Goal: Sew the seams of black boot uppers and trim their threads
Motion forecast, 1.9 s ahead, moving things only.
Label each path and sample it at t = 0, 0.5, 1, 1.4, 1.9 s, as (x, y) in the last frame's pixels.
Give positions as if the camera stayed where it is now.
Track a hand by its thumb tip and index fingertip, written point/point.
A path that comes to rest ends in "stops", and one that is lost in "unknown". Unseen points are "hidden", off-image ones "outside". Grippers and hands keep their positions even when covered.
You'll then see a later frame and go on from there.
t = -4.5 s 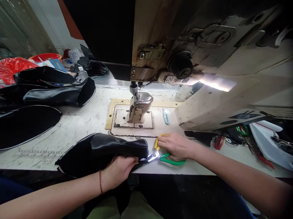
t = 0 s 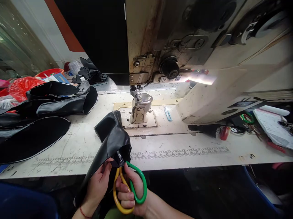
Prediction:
scissors with green and yellow handles: (124, 173) (121, 172) (121, 172) (134, 181) (142, 173)
right hand: (127, 164)/(119, 184) (125, 163)/(117, 188) (125, 164)/(115, 190) (133, 177)/(133, 213) (133, 175)/(148, 193)

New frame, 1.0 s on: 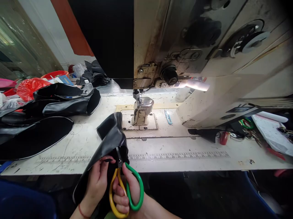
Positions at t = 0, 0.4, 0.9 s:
scissors with green and yellow handles: (121, 172) (135, 182) (143, 174)
black boot upper: (108, 146) (114, 146) (112, 147)
left hand: (109, 158)/(110, 158) (117, 155)/(120, 151) (114, 167)/(125, 160)
right hand: (125, 165)/(116, 189) (134, 178)/(133, 214) (133, 176)/(147, 194)

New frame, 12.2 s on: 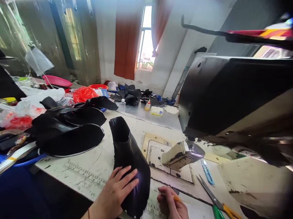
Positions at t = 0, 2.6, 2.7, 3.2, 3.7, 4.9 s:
black boot upper: (130, 161) (130, 157) (128, 159) (128, 157) (127, 155) (125, 129)
black boot upper: (68, 137) (68, 137) (68, 137) (68, 137) (68, 137) (85, 127)
thin marking pen: (173, 197) outside (187, 214) (155, 202) (154, 205) (167, 191)
left hand: (119, 192)/(137, 180) (134, 198)/(142, 183) (131, 198)/(141, 184) (137, 203)/(141, 187) (137, 202)/(141, 187) (74, 144)/(80, 137)
right hand: (166, 188)/(158, 191) outside (177, 204)/(173, 210) (149, 200)/(152, 207) (149, 199)/(152, 208) (157, 187)/(154, 185)

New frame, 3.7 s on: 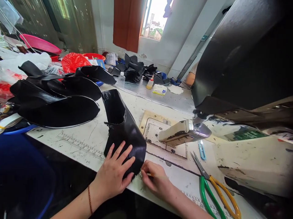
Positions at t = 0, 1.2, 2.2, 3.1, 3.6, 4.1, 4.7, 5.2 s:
black boot upper: (125, 131) (122, 103) stops
black boot upper: (54, 109) (57, 95) (108, 139) (89, 102) stops
black boot upper: (68, 87) (68, 87) (68, 87) (68, 87) (14, 32) (119, 151) (89, 131) (88, 129)
thin marking pen: (148, 175) (163, 165) (147, 164) hidden hidden (192, 172) (135, 149) (131, 149)
left hand: (132, 171)/(136, 159) (58, 116)/(66, 108) (125, 192)/(128, 164) (68, 112)/(72, 100) outside (117, 159)/(130, 157) (102, 155)/(119, 147) (103, 157)/(119, 146)
right hand: (144, 170)/(146, 178) (153, 161)/(150, 159) (142, 162)/(142, 168) unknown

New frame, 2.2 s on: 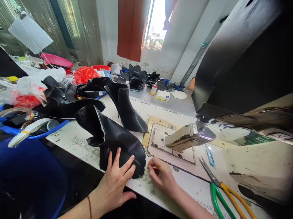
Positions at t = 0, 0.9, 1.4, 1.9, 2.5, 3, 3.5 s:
black boot upper: (117, 143) (103, 109) stops
black boot upper: (69, 105) (69, 105) (54, 61) (127, 151) (101, 135) stops
thin marking pen: (154, 167) hidden hidden (199, 175) (142, 152) (138, 152) (140, 152)
left hand: (133, 196)/(136, 167) (83, 118)/(86, 107) (29, 46)/(24, 41) (126, 162)/(138, 159) (111, 158)/(127, 151) (112, 160)/(127, 150) (112, 160)/(127, 150)

